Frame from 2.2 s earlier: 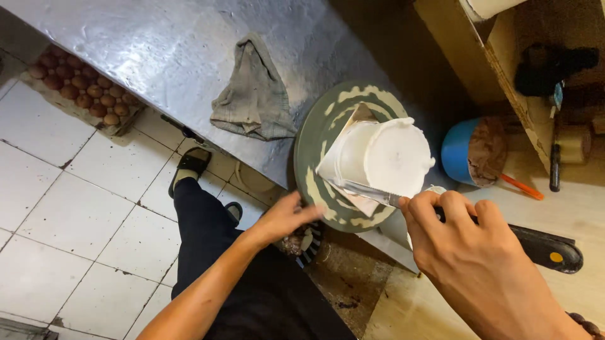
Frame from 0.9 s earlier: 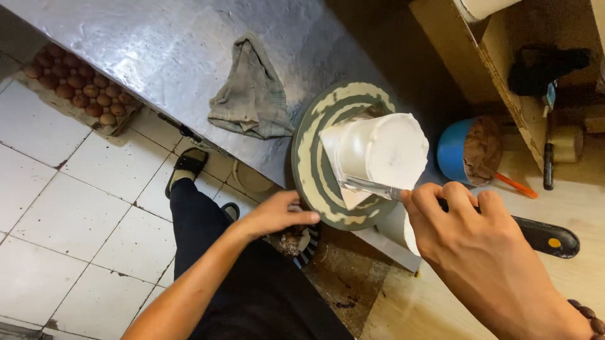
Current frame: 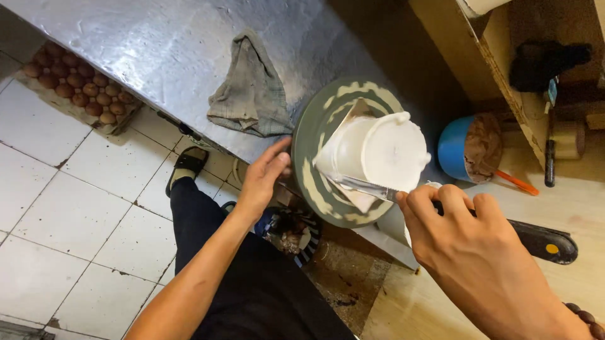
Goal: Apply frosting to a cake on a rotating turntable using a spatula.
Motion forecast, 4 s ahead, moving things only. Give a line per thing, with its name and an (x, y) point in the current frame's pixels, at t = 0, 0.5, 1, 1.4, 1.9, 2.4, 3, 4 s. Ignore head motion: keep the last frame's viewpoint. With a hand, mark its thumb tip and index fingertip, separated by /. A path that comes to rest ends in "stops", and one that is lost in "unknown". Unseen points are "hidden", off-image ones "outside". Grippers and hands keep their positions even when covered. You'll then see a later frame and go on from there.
left hand: (285, 159)/(289, 141) (307, 195)/(310, 178) (319, 223)/(320, 205) (297, 175)/(303, 164) (283, 155)/(283, 133) (303, 192)/(306, 176) (313, 213)/(315, 195) (277, 155)/(279, 138)
right hand: (439, 217)/(422, 176) (442, 212)/(423, 180) (442, 207)/(429, 180) (444, 211)/(419, 172) (443, 216)/(415, 176) (438, 221)/(421, 179) (442, 215)/(416, 174) (450, 219)/(434, 189)

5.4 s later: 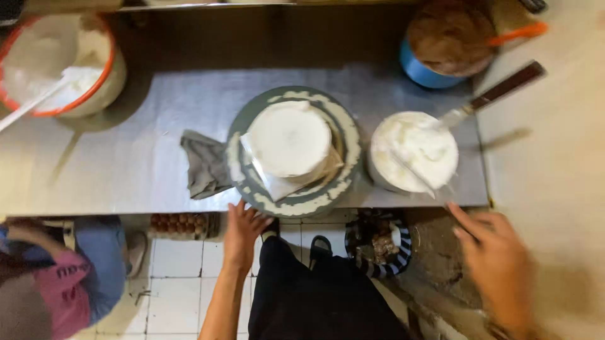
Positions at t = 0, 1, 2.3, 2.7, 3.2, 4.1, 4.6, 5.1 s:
black-handled icing spatula: (431, 193) (364, 242) (316, 210) (319, 211) (322, 207) (380, 218) (439, 255) (399, 194)
green cake turntable with worn paint: (294, 153) (286, 153) (271, 151) (270, 151) (272, 150) (272, 150) (274, 150) (270, 147)
white frosted cake on square foil board: (290, 143) (284, 142) (272, 142) (270, 140) (273, 137) (273, 141) (273, 139) (268, 134)
left hand: (229, 206)/(251, 193) (211, 177)/(231, 170) (208, 207)/(229, 199) (177, 176)/(186, 161) (179, 189)/(185, 175) (201, 196)/(212, 181) (207, 186)/(220, 175) (218, 197)/(235, 191)
right hand: (459, 234)/(454, 207) (391, 282)/(392, 267) (344, 232)/(339, 222) (346, 230)/(343, 221) (348, 227)/(343, 217) (400, 253)/(403, 242) (448, 289)/(451, 278) (407, 229)/(409, 200)

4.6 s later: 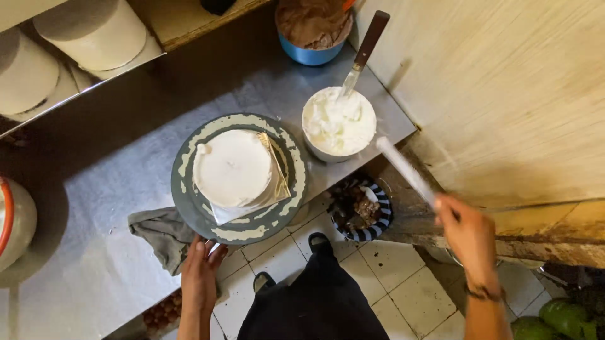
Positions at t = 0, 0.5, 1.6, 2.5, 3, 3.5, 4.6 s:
black-handled icing spatula: (420, 184) (362, 155) (310, 196) (309, 225) (303, 225) (301, 225) (296, 231)
left hand: (199, 244)/(205, 228) (214, 247)/(227, 233) (207, 229)/(211, 227) (245, 243)/(258, 240) (246, 242)/(256, 237) (242, 237)/(250, 232) (228, 236)/(238, 230)
right hand: (441, 206)/(439, 196) (385, 178)/(372, 155) (327, 214)/(326, 203) (328, 245)/(328, 235) (322, 246)/(323, 235) (321, 245)/(321, 235) (316, 253)/(317, 241)

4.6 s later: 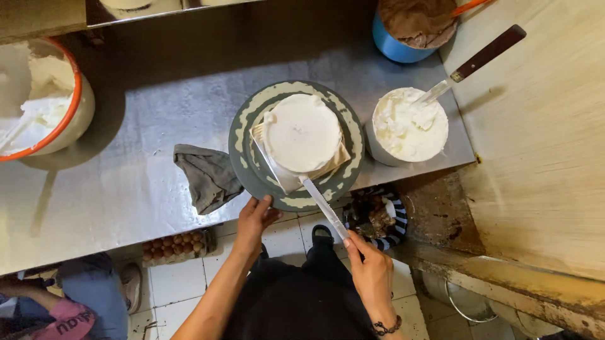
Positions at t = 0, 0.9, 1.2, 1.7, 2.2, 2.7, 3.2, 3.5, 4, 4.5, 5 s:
black-handled icing spatula: (333, 216) (403, 199) (364, 154) (361, 153) (341, 151) (379, 151) (443, 206) (393, 171) (352, 148) (343, 156) (326, 179)
left hand: (267, 199)/(275, 197) (247, 192)/(255, 184) (268, 200)/(270, 192) (243, 178)/(247, 169) (244, 179)/(248, 170) (235, 179)/(248, 175) (242, 182)/(248, 178) (246, 179)/(253, 170) stops
right hand: (348, 243)/(350, 233) (420, 268)/(416, 234) (381, 209)/(376, 179) (377, 202)/(372, 171) (359, 203)/(351, 171) (388, 200)/(389, 171) (463, 275)/(458, 233) (409, 228)/(409, 197) (368, 201)/(362, 168) (358, 205)/(352, 176) (346, 225)/(339, 192)

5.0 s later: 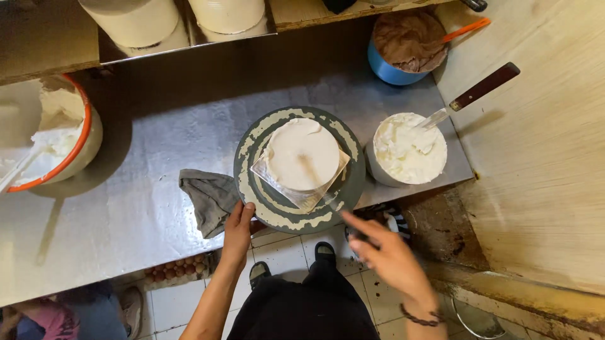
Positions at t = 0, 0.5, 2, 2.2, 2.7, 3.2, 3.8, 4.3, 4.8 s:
black-handled icing spatula: (330, 200) (436, 204) (357, 174) (352, 177) (332, 184) (421, 174) (455, 231) (417, 173) (427, 239)
left hand: (250, 205)/(256, 196) (246, 211)/(260, 210) (251, 207)/(259, 198) (250, 207)/(257, 196) (250, 207)/(256, 198) (247, 210)/(261, 212) (248, 209)/(260, 206) (248, 208)/(261, 207) (242, 198)/(238, 192)
right hand: (352, 245)/(343, 212) (450, 262)/(448, 222) (375, 224)/(368, 195) (369, 229)/(361, 196) (352, 237)/(343, 205) (417, 227)/(423, 196) (455, 266)/(465, 239) (411, 215)/(420, 190) (444, 314)/(440, 270)

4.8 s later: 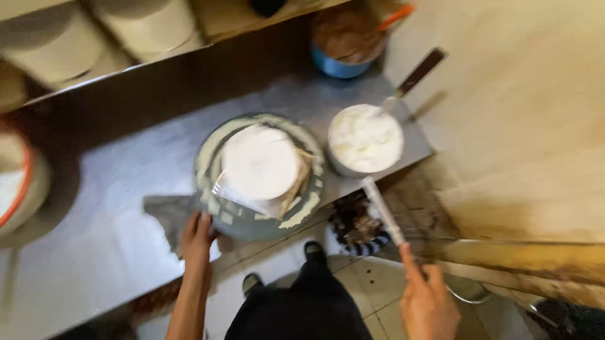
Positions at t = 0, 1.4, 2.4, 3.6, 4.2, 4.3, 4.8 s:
black-handled icing spatula: (390, 222) (282, 190) (397, 215) (294, 184) (317, 209) (386, 209) (373, 163)
white frosted cake on square foil board: (261, 164) (256, 166) (247, 165) (254, 166) (256, 166) (257, 165) (248, 162)
left hand: (205, 218)/(201, 212) (210, 224)/(215, 213) (216, 228)/(225, 225) (208, 222)/(208, 210) (206, 226)/(212, 215) (199, 226)/(211, 215) (198, 226)/(217, 219)
right hand: (417, 289)/(405, 249) (307, 238)/(296, 206) (423, 276)/(415, 239) (317, 232)/(308, 201) (351, 254)/(337, 230) (392, 235)/(390, 214) (384, 212)/(379, 179)

